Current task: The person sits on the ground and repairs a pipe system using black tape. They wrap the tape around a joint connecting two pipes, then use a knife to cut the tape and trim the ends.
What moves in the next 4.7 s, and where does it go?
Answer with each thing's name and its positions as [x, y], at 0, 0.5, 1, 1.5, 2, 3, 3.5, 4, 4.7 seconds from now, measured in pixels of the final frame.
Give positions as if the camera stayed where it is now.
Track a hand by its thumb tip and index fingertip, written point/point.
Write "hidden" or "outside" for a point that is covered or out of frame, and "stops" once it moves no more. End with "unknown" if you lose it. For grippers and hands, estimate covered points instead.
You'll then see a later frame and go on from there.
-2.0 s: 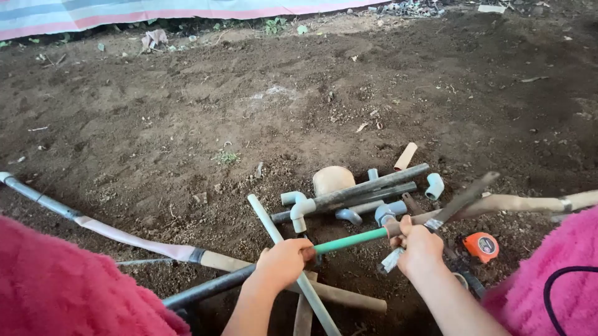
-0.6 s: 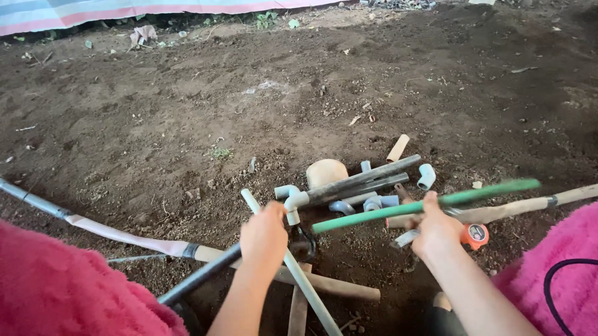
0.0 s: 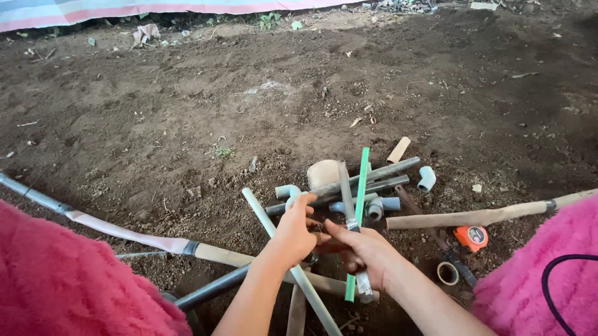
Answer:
dark gray straight pipe: [241, 274] [241, 280] [244, 277] [248, 278] [253, 281] [238, 300] [291, 262] [291, 271] [294, 266]
knife with taped handle: [352, 226] [353, 231] [349, 225] [350, 221] [341, 224] [342, 219] [329, 218] [320, 226] [321, 223]
black rubber tape strip: [309, 241] [310, 238] [312, 236] [314, 234] [313, 232] [313, 222] [301, 224] [294, 229] [289, 225]
left hand: [318, 241]/[316, 199] [320, 229]/[308, 249] [316, 226]/[309, 230] [304, 219]/[302, 230] [298, 222]/[306, 230] [299, 220]/[303, 216] [271, 217]/[276, 219] [267, 219]/[272, 215] [256, 208]/[265, 205]
right hand: [330, 224]/[330, 243] [328, 240]/[326, 249] [324, 241]/[321, 237] [324, 238]/[330, 237] [328, 238]/[326, 240] [326, 228]/[330, 239] [317, 238]/[323, 242] [306, 241]/[318, 256] [312, 247]/[327, 252]

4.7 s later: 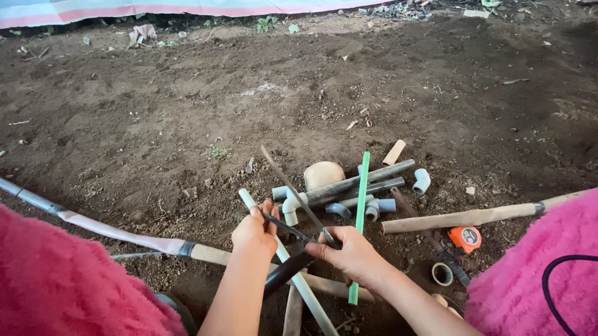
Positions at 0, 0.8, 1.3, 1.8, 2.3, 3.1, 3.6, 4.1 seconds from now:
dark gray straight pipe: [290, 268] [302, 272] [312, 268] [309, 266] [303, 279] [312, 206] [352, 184] [339, 177]
knife with taped handle: [318, 225] [355, 228] [359, 233] [352, 229] [349, 239] [424, 225] [432, 215] [403, 212]
black rubber tape strip: [285, 227] [293, 244] [315, 216] [297, 219] [296, 249] stops
long pink and tan hose with pipe fittings: [186, 248] [186, 248] [186, 248] [186, 248] [186, 248] [186, 248] [186, 249] [188, 228]
left hand: [252, 209]/[260, 206] [309, 200]/[311, 221] [334, 229]/[330, 227] [307, 224]/[309, 230] [283, 200]/[258, 192] [269, 258]/[262, 248] [260, 288]/[251, 282] [254, 242]/[254, 239]
right hand: [308, 249]/[323, 254] [333, 233]/[343, 247] [338, 235]/[346, 250] [325, 236]/[342, 254] [329, 243]/[333, 258] [412, 212]/[420, 231] [422, 211]/[415, 218] [393, 216]/[380, 217]

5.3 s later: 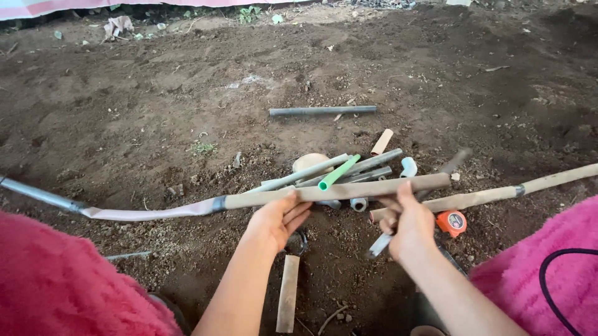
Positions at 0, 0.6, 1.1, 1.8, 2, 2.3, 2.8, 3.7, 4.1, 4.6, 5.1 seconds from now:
knife with taped handle: [419, 198] [406, 222] [392, 235] [409, 213] [403, 229] [402, 223] [394, 225] [405, 212] [377, 240] [316, 216] [330, 218]
long pink and tan hose with pipe fittings: [219, 203] [251, 200] [329, 207] [370, 185] [354, 214] [349, 203] [339, 201] [336, 202] [279, 177] [288, 183] [305, 193]
left hand: [293, 191]/[288, 195] [236, 190]/[231, 189] [274, 198]/[269, 200] [259, 163]/[244, 164] [257, 210]/[261, 210] [217, 210]/[229, 211] [127, 147]/[151, 164] [323, 217]/[314, 201] [266, 186]/[266, 196] [271, 188]/[264, 215] [290, 197]/[280, 220]
right hand: [407, 179]/[397, 191] [429, 183]/[420, 198] [413, 192]/[420, 204] [423, 188]/[423, 194] [426, 200]/[428, 212] [429, 185]/[439, 203] [398, 192]/[404, 201] [420, 163]/[420, 177] [392, 189]/[385, 193] [328, 235]/[329, 236] [333, 228]/[335, 236]

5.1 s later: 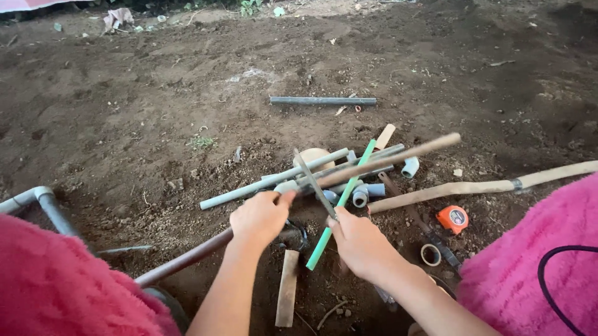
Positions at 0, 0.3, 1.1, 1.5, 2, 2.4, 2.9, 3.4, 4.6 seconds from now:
knife with taped handle: [331, 211] [340, 199] [360, 205] [363, 192] [371, 193] [380, 193] [367, 200] [376, 205] [348, 266]
long pink and tan hose with pipe fittings: [304, 185] [306, 182] [329, 192] [326, 184] [332, 191] [339, 195] [330, 198] [300, 173] [341, 209]
left hand: [290, 189]/[280, 213] [299, 189]/[290, 194] [328, 209]/[315, 197] [314, 199]/[309, 192] [320, 204]/[315, 201] [326, 207]/[320, 204] [320, 207]/[310, 230] [295, 185]/[294, 206] [328, 222]/[325, 252]
right hand: [334, 222]/[335, 230] [332, 201]/[337, 204] [335, 196]/[340, 205] [334, 197]/[346, 199] [337, 198]/[353, 202] [348, 202]/[362, 198] [341, 209]/[352, 202] [353, 202]/[377, 209] [337, 218]/[336, 215]

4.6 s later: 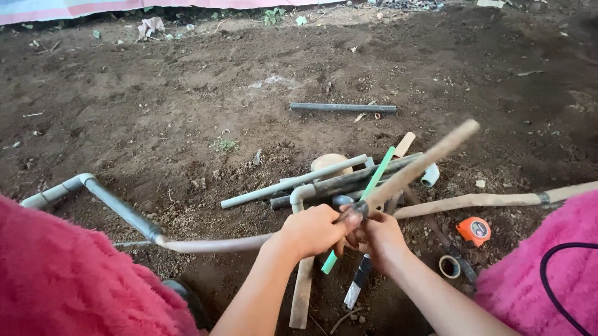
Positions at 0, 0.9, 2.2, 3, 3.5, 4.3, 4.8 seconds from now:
long pink and tan hose with pipe fittings: [360, 210] [348, 206] [365, 186] [352, 184] [353, 183] [355, 192] [366, 184]
left hand: [348, 220]/[344, 249] [342, 195]/[339, 198] [363, 229]/[363, 240] [352, 197]/[342, 173] [353, 190]/[339, 163] [356, 200]/[349, 178] [371, 207]/[360, 185]
right hand: [355, 220]/[354, 216] [350, 221]/[341, 187] [377, 169]/[391, 182] [365, 177]/[363, 174] [364, 176]/[363, 174] [359, 177]/[364, 189] [378, 166]/[396, 185]

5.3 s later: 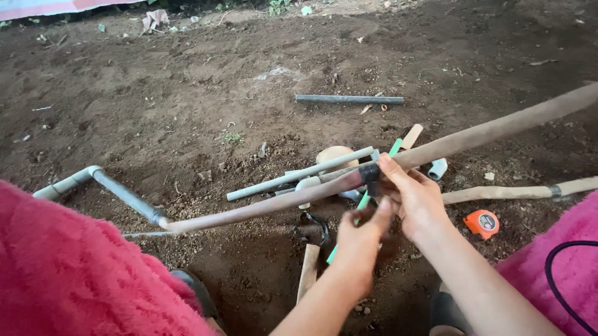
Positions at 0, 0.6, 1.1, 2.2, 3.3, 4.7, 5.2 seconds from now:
long pink and tan hose with pipe fittings: [369, 172] [357, 184] [339, 193] [341, 193] [346, 195] [344, 194] [354, 189]
left hand: [383, 203]/[377, 211] [356, 203]/[359, 208] [332, 198]/[321, 204] [327, 181]/[323, 193] [341, 215]/[347, 216] [340, 177]/[340, 177] [356, 206]/[359, 212]
right hand: [387, 161]/[388, 170] [374, 172]/[376, 178] [350, 177]/[358, 182] [358, 173]/[360, 173] [365, 179]/[361, 186] [358, 175]/[360, 179] [354, 172]/[364, 183]

